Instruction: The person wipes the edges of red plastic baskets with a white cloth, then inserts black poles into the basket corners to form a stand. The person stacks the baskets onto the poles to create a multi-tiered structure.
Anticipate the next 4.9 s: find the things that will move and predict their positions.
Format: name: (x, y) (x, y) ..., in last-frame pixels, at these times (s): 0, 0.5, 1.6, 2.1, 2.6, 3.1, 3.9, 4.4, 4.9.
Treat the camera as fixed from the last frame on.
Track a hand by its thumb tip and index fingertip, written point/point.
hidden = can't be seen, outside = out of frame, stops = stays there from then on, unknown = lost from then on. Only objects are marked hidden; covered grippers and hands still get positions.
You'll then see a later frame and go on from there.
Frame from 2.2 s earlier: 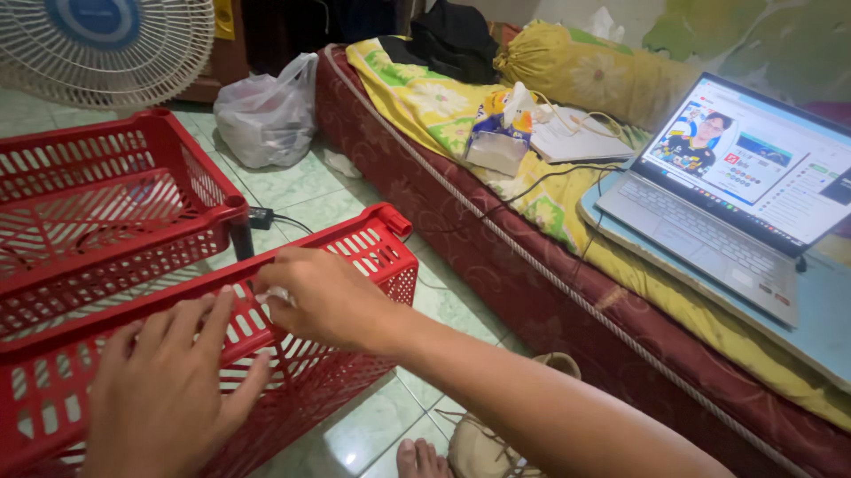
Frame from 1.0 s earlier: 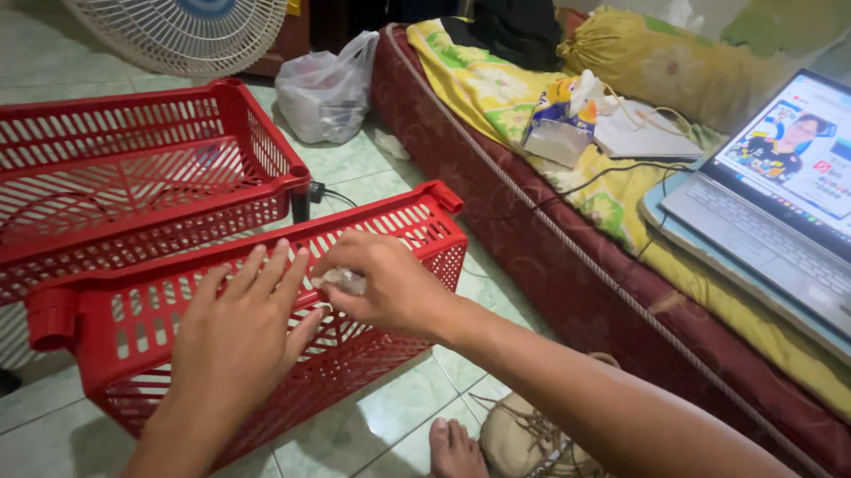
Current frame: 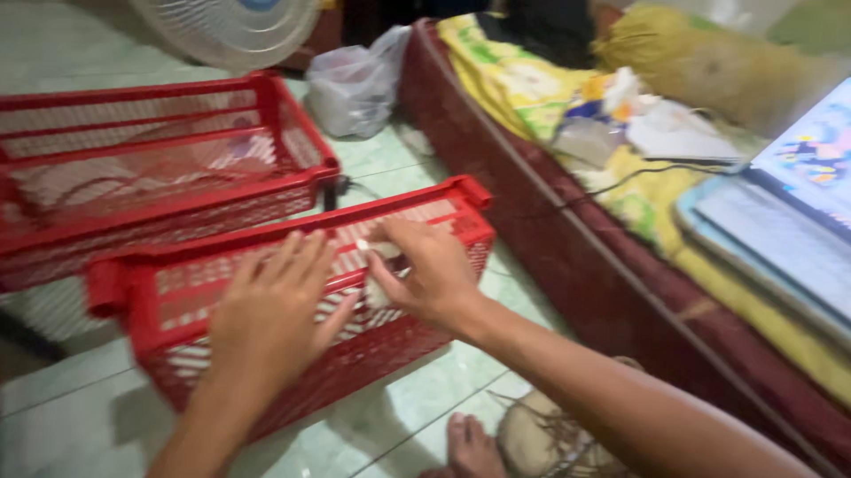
red plastic basket: (306, 312) (310, 306) (307, 307) (317, 310) (304, 304) (304, 304) (304, 304) (304, 304) (335, 297)
small white cloth: (374, 259) (360, 278) (342, 266) (382, 265) (387, 258) stops
left hand: (350, 301)/(325, 242) (336, 293)/(321, 250) (333, 294)/(319, 246) (337, 308)/(332, 254) (448, 407)/(465, 403) (448, 410)/(454, 397) (451, 412)/(459, 406) (508, 405)/(504, 384) (352, 293)/(327, 247)
right hand: (367, 260)/(374, 239) (357, 285)/(352, 262) (357, 290)/(346, 265) (381, 265)/(384, 257) (381, 257)/(389, 253) (382, 255)/(389, 249) (378, 255)/(386, 252) (376, 259)/(388, 252) (381, 267)/(374, 247)

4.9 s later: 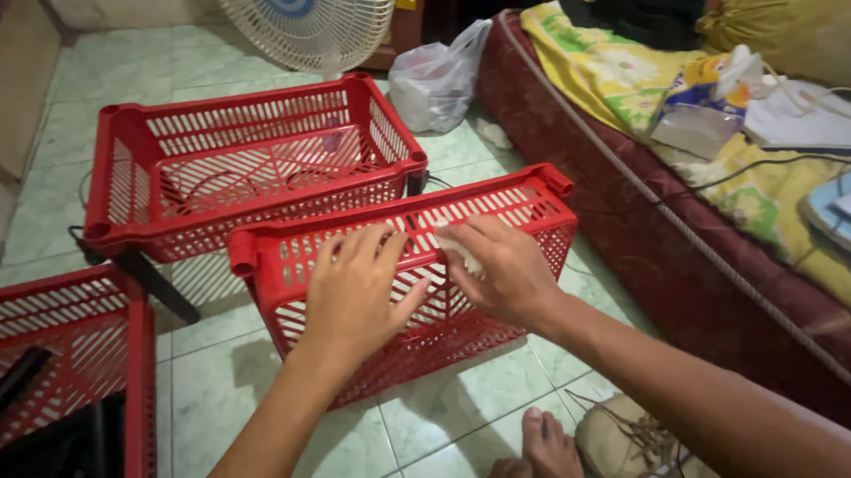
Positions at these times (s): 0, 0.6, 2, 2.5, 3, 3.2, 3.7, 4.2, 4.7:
red plastic basket: (406, 285) (388, 294) (389, 297) (365, 306) (361, 307) (357, 305) (359, 304) (368, 301) (374, 300)
small white cloth: (455, 248) (450, 261) (423, 226) (414, 223) (426, 241) (430, 245) (437, 254) (436, 249) (455, 249)
left hand: (421, 283)/(399, 237) (416, 298)/(390, 235) (422, 303)/(395, 237) (424, 298)/(392, 231) (421, 296)/(399, 229) (420, 295)/(403, 237) (411, 288)/(407, 240) (417, 289)/(405, 236) (423, 292)/(407, 238)
right hand: (450, 258)/(444, 238) (439, 264)/(445, 254) (415, 233)/(421, 223) (424, 219)/(434, 215) (427, 247)/(431, 237) (432, 253)/(434, 243) (442, 272)/(426, 237) (445, 274)/(436, 255) (446, 255)/(448, 241)

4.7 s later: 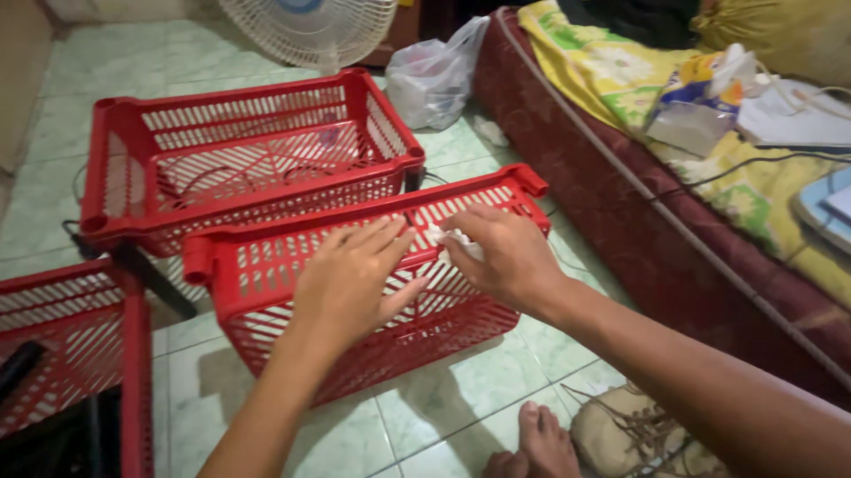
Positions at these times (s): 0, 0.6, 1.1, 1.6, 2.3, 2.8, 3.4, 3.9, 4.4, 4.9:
small white cloth: (452, 239) (453, 239) (444, 248) (437, 253) (439, 233) (431, 221) (438, 224) (459, 243) (468, 241) (453, 226)
left hand: (421, 281)/(405, 228) (418, 273)/(405, 225) (419, 264)/(406, 229) (418, 264)/(405, 228) (420, 282)/(406, 225) (422, 290)/(409, 240) (420, 287)/(413, 225) (415, 283)/(414, 228) (411, 279)/(413, 226) (418, 285)/(419, 233)
right hand: (444, 245)/(445, 231) (443, 246)/(444, 229) (444, 256)/(442, 243) (436, 276)/(426, 250) (443, 245)/(442, 231) (424, 227)/(434, 216) (432, 234)/(436, 221) (457, 258)/(452, 245) (463, 253)/(461, 239) (446, 234)/(444, 223)

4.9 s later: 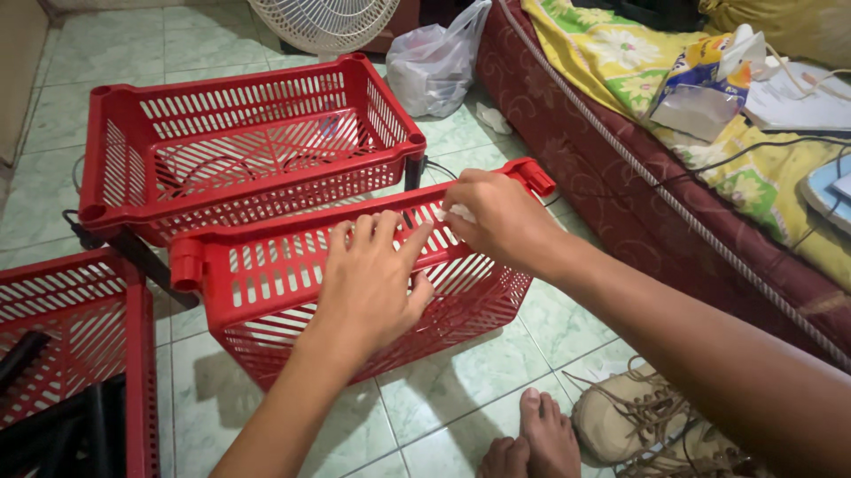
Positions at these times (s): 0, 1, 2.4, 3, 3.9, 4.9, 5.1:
red plastic basket: (366, 279) (362, 281) (365, 273) (367, 277) (367, 277) (355, 278) (341, 282)
small white cloth: (457, 214) (471, 216) (486, 227) (461, 194) (486, 210) (500, 232) (498, 232)
left hand: (422, 274)/(423, 221) (424, 278)/(423, 220) (410, 267)/(415, 217) (417, 275)/(420, 222) (414, 265)/(418, 217) (407, 258)/(408, 218) (395, 262)/(394, 226)
right hand: (451, 222)/(448, 210) (460, 222)/(461, 213) (475, 236)/(478, 225) (451, 196)/(455, 189) (475, 213)/(475, 205) (489, 226)/(495, 212) (487, 226)/(492, 211)

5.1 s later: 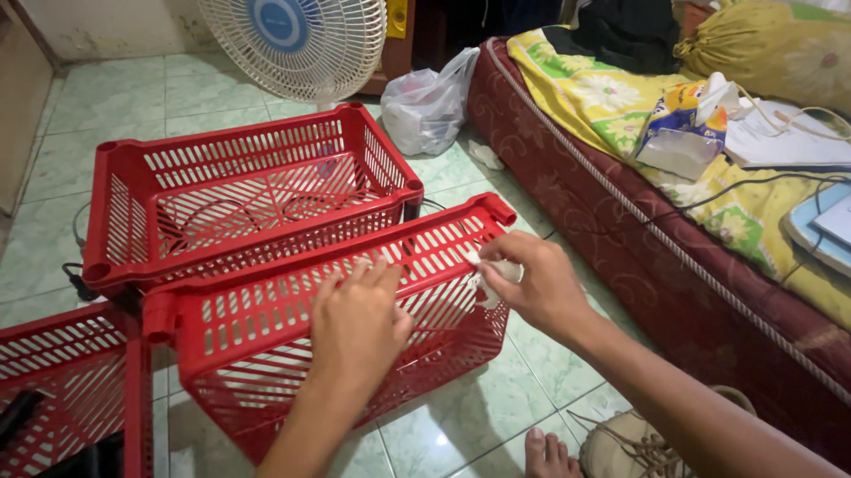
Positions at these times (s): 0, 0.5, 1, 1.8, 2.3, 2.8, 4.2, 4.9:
small white cloth: (493, 275) (461, 281) (469, 268) (456, 233) (454, 246) (477, 260) (457, 266) (447, 261)
left hand: (393, 308)/(391, 271) (423, 300)/(395, 259) (422, 313)/(403, 259) (428, 319)/(407, 263) (418, 312)/(401, 250) (418, 308)/(400, 251) (418, 308)/(412, 250) (417, 308)/(411, 250)
right hand: (483, 269)/(487, 254) (450, 279)/(455, 268) (458, 270)/(463, 261) (448, 233)/(454, 223) (455, 251)/(446, 238) (475, 268)/(466, 254) (468, 262)/(471, 249) (456, 274)/(455, 264)

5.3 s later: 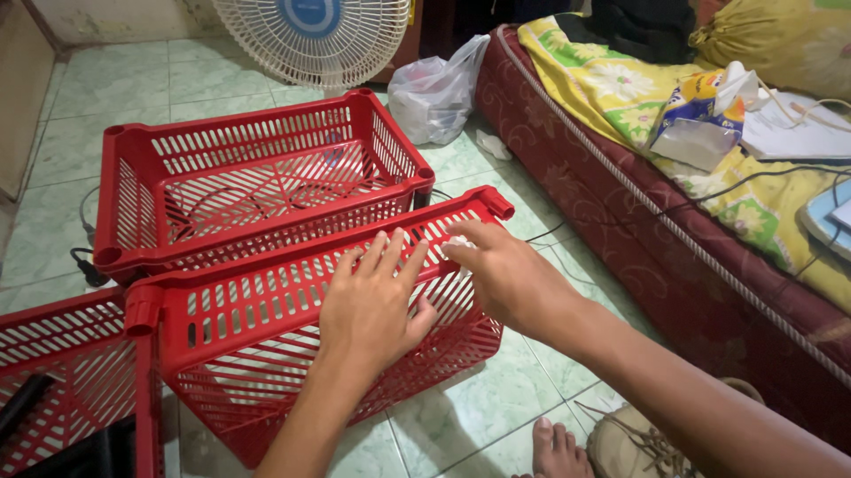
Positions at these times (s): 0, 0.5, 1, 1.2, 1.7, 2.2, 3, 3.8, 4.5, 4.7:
small white cloth: (456, 246) (450, 257) (477, 251) (465, 249) (437, 229) (455, 214) (462, 230) (486, 254) (483, 224) (470, 209)
right hand: (481, 275)/(446, 250) (464, 271)/(450, 260) (483, 270)/(470, 253) (474, 262)/(463, 246) (438, 226)/(442, 220) (453, 218)/(459, 211) (459, 235)/(460, 222) (482, 265)/(485, 250) (471, 229)/(474, 216) (460, 214)/(468, 200)

